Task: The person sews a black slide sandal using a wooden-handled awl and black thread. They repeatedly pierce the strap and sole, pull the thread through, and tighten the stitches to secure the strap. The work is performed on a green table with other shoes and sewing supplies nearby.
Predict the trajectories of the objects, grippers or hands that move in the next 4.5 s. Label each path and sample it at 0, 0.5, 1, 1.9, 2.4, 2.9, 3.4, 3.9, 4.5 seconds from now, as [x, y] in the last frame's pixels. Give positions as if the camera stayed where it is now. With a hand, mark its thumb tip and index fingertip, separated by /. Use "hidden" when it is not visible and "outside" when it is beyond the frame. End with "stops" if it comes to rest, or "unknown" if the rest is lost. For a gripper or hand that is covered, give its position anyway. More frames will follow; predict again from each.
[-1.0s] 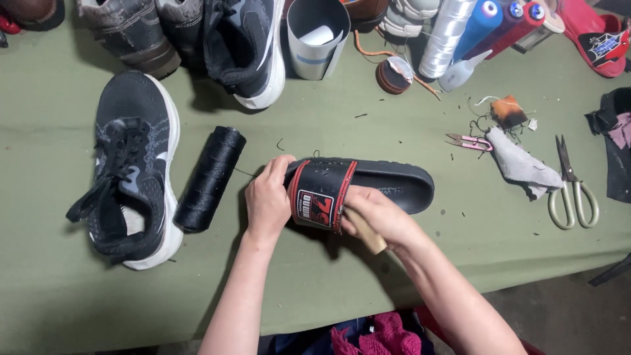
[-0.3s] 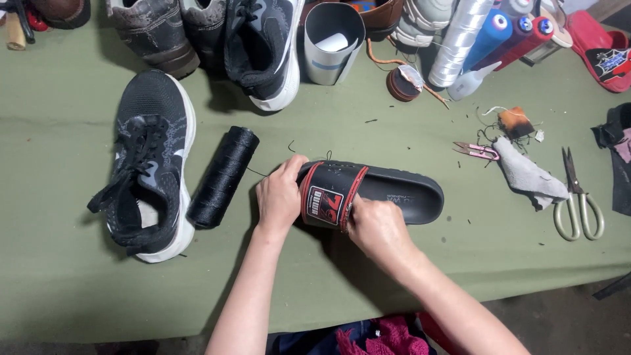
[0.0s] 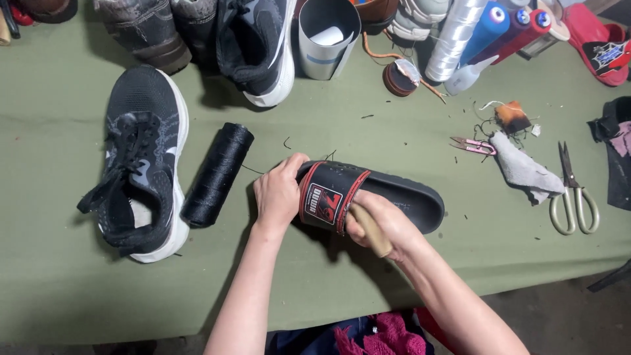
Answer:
black slide sandal with red-trimmed strap: [363, 195] [357, 172] [357, 170] [362, 166] stops
wooden-handled awl: [369, 228] [369, 225] [370, 223] [389, 188] [391, 181] [386, 175] [393, 171] [397, 177] [399, 178]
left hand: [300, 172]/[309, 167] [299, 164]/[287, 153] [315, 163]/[300, 149] [303, 175]/[311, 161] [305, 176]/[314, 168] [306, 172]/[317, 162] [305, 172]/[316, 157] [308, 173]/[320, 161] [307, 175]/[319, 165]
right hand: [350, 193]/[345, 206] [348, 189]/[351, 198] [347, 186]/[349, 199] [402, 204]/[402, 191] [401, 188]/[412, 182] [395, 187]/[399, 177] [404, 185]/[415, 174] [408, 181]/[427, 172] [409, 193]/[420, 181]

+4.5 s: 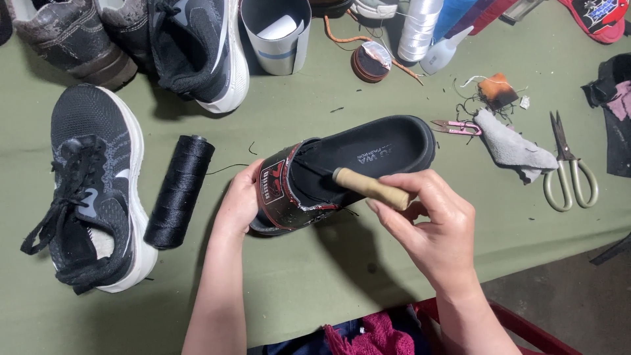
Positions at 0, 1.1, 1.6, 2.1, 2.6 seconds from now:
black slide sandal with red-trimmed strap: [333, 170] [337, 176] [339, 187] [352, 207] [320, 205]
wooden-handled awl: [361, 184] [367, 183] [377, 175] [386, 239] [346, 222]
left hand: [274, 181]/[287, 169] [279, 179]/[289, 170] [283, 178]/[298, 162] [295, 224]/[295, 207] [244, 224]/[236, 201]
right hand: [373, 200]/[383, 187] [389, 176]/[420, 208] [392, 182]/[406, 174] [390, 248]/[379, 234] [352, 233]/[354, 218]

